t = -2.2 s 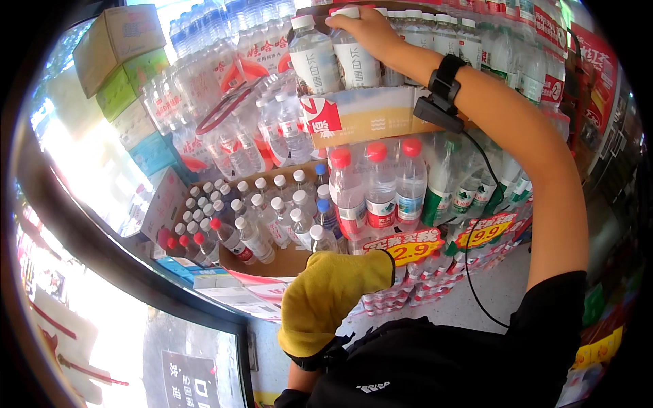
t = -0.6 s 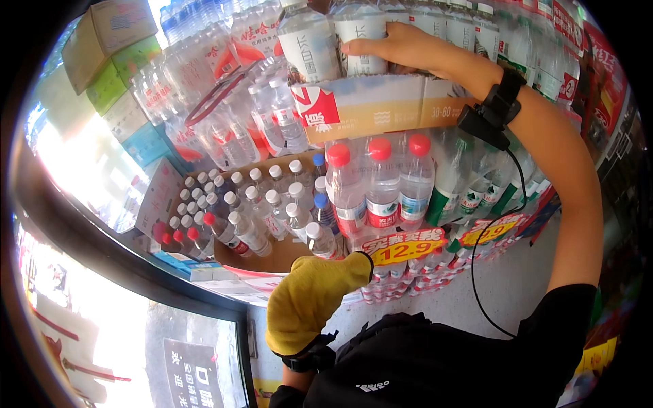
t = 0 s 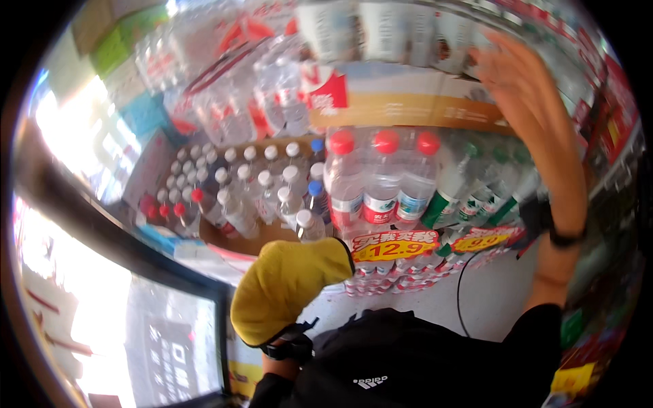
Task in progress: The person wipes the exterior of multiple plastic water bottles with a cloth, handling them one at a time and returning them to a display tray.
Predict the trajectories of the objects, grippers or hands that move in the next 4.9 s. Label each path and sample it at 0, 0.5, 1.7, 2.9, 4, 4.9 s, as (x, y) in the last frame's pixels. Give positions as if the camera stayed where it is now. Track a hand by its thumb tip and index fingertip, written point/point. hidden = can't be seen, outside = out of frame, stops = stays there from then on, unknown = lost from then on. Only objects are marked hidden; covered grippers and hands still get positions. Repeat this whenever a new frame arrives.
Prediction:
yellow cloth with dark gray reverse: hidden (247, 285) hidden hidden (283, 242) (283, 242)
white-label water bottle with white cap: (239, 215) (239, 215) hidden (310, 217) (472, 222) (470, 203)
right hand: (505, 117)/(498, 61) (370, 320)/(355, 307) (324, 310)/(323, 296) (330, 274)/(351, 221) (511, 171)/(495, 181) (503, 120)/(498, 150)

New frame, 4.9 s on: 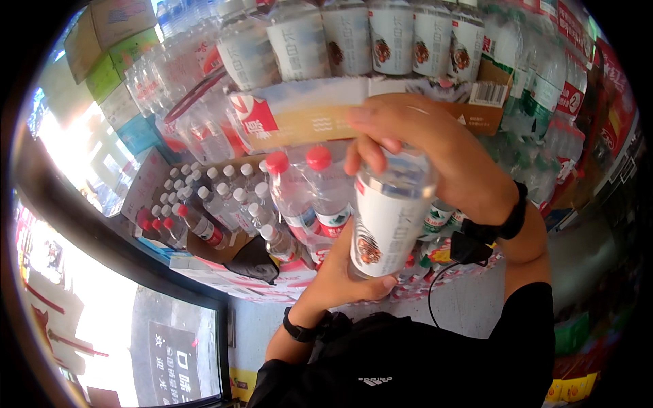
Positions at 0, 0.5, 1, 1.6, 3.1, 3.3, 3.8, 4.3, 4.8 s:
white-label water bottle with white cap: (391, 212) outside (363, 36) (357, 37) stops
left hand: (392, 280)/(389, 217) (355, 208)/(347, 165) (355, 209)/(348, 171) (343, 211)/(340, 175) (345, 207)/(340, 172) (346, 208)/(342, 171) (266, 268)/(262, 267) (229, 267)/(226, 262) (219, 266)/(218, 261)

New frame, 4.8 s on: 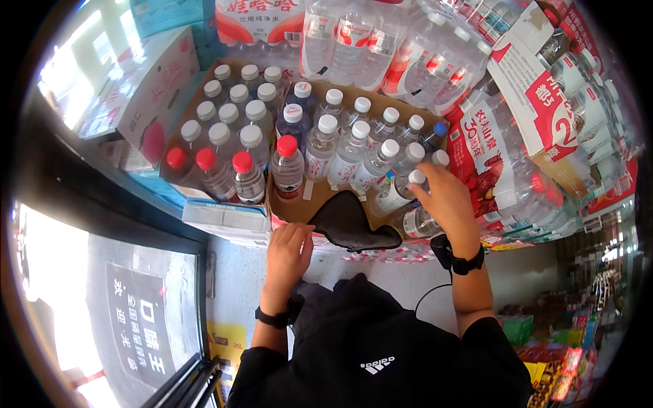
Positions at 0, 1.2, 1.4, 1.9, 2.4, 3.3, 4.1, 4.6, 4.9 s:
white-label water bottle with white cap: (396, 195) (495, 336) (512, 346) (543, 320) (630, 196) (605, 159) (597, 148) (595, 142) (611, 174)
left hand: (310, 235)/(311, 229) (473, 324)/(494, 305) (493, 336)/(513, 321) (514, 317)/(536, 300) (490, 264)/(510, 249) (500, 247)/(509, 236) (505, 246)/(516, 238) (520, 237)/(532, 230) (509, 237)/(519, 235)
right hand: (415, 185)/(425, 171) (502, 358)/(524, 338) (520, 363)/(528, 348) (567, 328)/(560, 326) unknown

